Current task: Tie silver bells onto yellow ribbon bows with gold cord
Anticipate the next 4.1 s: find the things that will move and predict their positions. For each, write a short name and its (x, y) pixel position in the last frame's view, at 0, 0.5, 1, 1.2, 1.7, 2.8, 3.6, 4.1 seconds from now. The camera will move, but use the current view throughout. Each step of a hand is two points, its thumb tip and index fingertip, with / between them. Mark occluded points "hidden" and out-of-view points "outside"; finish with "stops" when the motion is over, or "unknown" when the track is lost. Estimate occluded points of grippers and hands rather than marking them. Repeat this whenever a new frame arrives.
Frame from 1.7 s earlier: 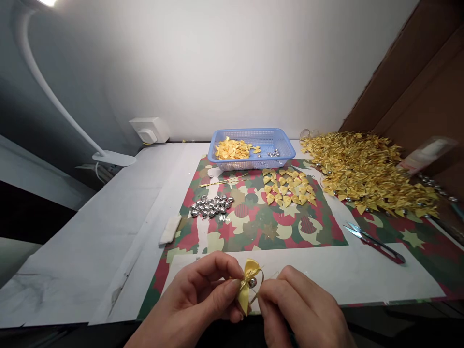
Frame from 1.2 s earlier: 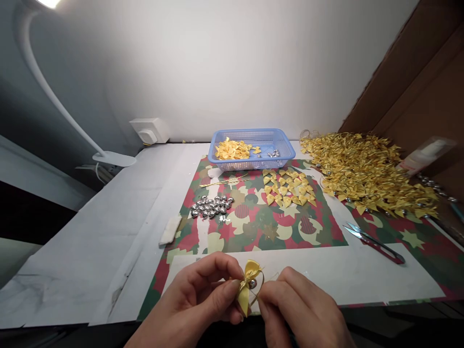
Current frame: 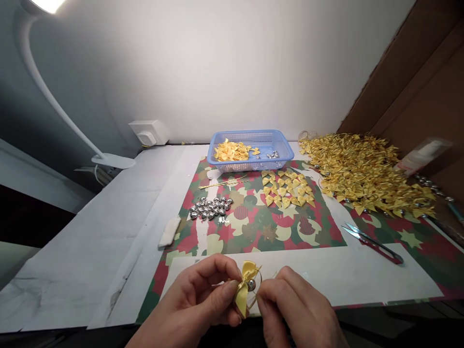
yellow ribbon bow with silver bell and cord loop: (246, 285) (247, 284) (247, 288) (248, 289) (249, 288) (244, 283) (248, 279) (246, 275)
left hand: (245, 279)/(243, 287) (245, 277)/(244, 286) (250, 283)/(242, 290) (252, 290)/(244, 290) (252, 290)/(246, 287) (243, 285)/(242, 281) (249, 281)/(244, 280) (250, 273)/(244, 279)
right hand: (270, 290)/(264, 315) (269, 290)/(265, 316) (266, 290)/(261, 310) (265, 289)/(261, 308) (262, 287)/(258, 305) (263, 286)/(243, 290) (259, 278)/(253, 280) (265, 278)/(251, 289)

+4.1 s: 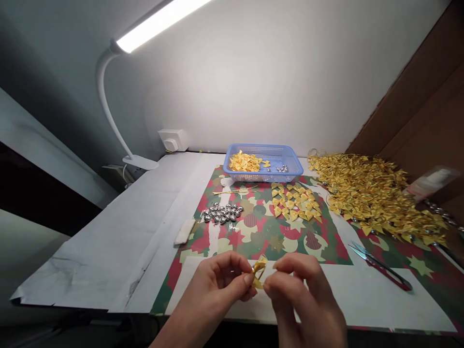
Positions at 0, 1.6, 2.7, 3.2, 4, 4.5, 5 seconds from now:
needle with thin gold thread: hidden (302, 285) (264, 304) (256, 295) (270, 302) stops
left hand: (262, 273)/(255, 278) (251, 275)/(252, 245) (263, 270)/(263, 278) (254, 264)/(255, 273) (253, 276)/(258, 282) (254, 274)/(258, 286) (252, 274)/(256, 291)

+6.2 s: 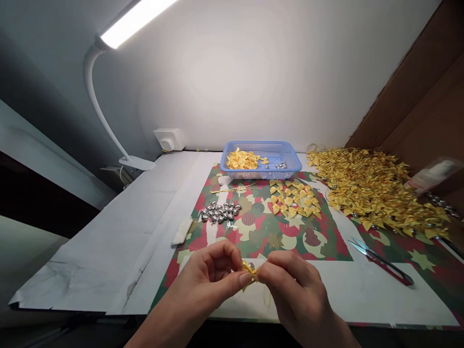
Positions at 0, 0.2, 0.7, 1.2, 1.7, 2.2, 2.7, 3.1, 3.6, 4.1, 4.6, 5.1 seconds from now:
yellow ribbon bow with silver bell and cord loop: (250, 274) (250, 271) (256, 265) (254, 260) (249, 261) (249, 264) (248, 269) (247, 268) (250, 266) (245, 259) (257, 246) (250, 259)
needle with thin gold thread: (266, 297) (265, 297) (260, 296) (248, 275) (252, 290) (257, 305) (253, 310) (249, 307) (250, 268) (262, 249) (273, 245) (274, 253)
left hand: (257, 273)/(241, 273) (254, 275)/(243, 276) (249, 270)/(252, 280) (252, 270)/(258, 280) (260, 264)/(260, 278) (251, 264)/(253, 281) (250, 263)/(247, 280) (248, 255)/(243, 273) (256, 256)/(251, 276) (245, 249)/(241, 266) (242, 244)/(234, 254) (249, 257)/(241, 252)
right hand: (271, 272)/(258, 280) (269, 270)/(257, 279) (266, 275)/(259, 289) (251, 284)/(244, 294) (264, 279)/(250, 268) (263, 272)/(250, 271) (263, 272)/(250, 278) (265, 269)/(252, 273) (259, 263)/(248, 253) (277, 235)/(276, 242) (300, 223)/(296, 234) (294, 225)/(291, 234)

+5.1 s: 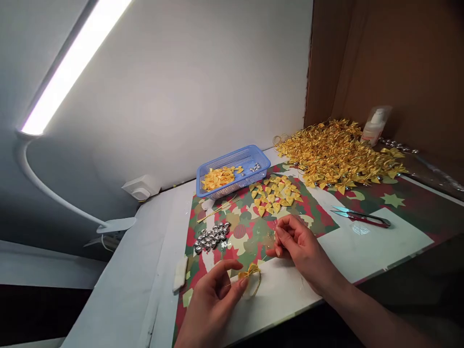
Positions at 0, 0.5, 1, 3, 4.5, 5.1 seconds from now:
yellow ribbon bow with silver bell and cord loop: (251, 274) (251, 279) (247, 276) (266, 271) (273, 261) (276, 262)
red and black thread snips: (362, 217) (362, 217) (362, 217) (355, 216) (298, 262) (297, 262)
needle with thin gold thread: (268, 258) (276, 282) (279, 279) (304, 263) (319, 240) (324, 241)
left hand: (248, 273)/(243, 270) (247, 276)/(250, 284) (242, 274)/(246, 279) (262, 278)/(269, 267) (273, 268)/(274, 260) (276, 267)/(272, 272)
right hand: (274, 225)/(277, 234) (272, 239)/(276, 254) (292, 240)/(296, 255) (350, 228)/(350, 227) (302, 269)/(291, 257) (301, 266)/(290, 264)

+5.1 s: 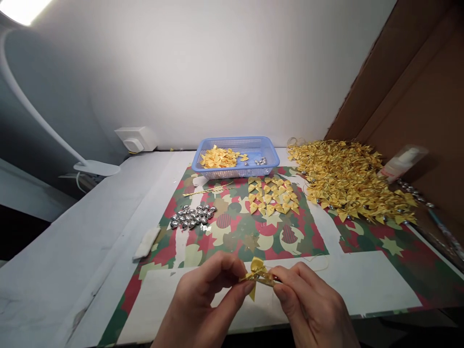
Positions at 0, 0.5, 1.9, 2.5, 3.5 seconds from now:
yellow ribbon bow with silver bell and cord loop: (255, 273) (254, 268) (251, 267) (244, 263) (245, 271)
red and black thread snips: (276, 279) (298, 260) (353, 249) stops
needle with thin gold thread: (312, 266) (285, 262) stops
left hand: (253, 279)/(248, 284) (251, 270)/(244, 278) (258, 272)/(256, 285) (257, 271)/(258, 262) (245, 271)/(247, 263)
right hand: (280, 286)/(266, 277) (302, 264)/(289, 256) (265, 267)/(259, 276) (261, 288)/(250, 254) (263, 279)/(258, 258)

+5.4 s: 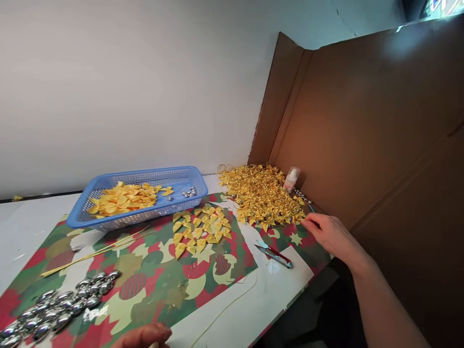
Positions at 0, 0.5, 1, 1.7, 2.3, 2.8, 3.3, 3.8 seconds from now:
needle with thin gold thread: (228, 304) (228, 304) (228, 304) outside outside (211, 345) (217, 338) outside
right hand: (303, 219)/(308, 233) (306, 220)/(308, 215) (283, 255)/(278, 249) (247, 289)/(249, 302) (246, 280)/(247, 288) (245, 287)/(247, 301) (250, 287)/(254, 300) (248, 263)/(246, 262)

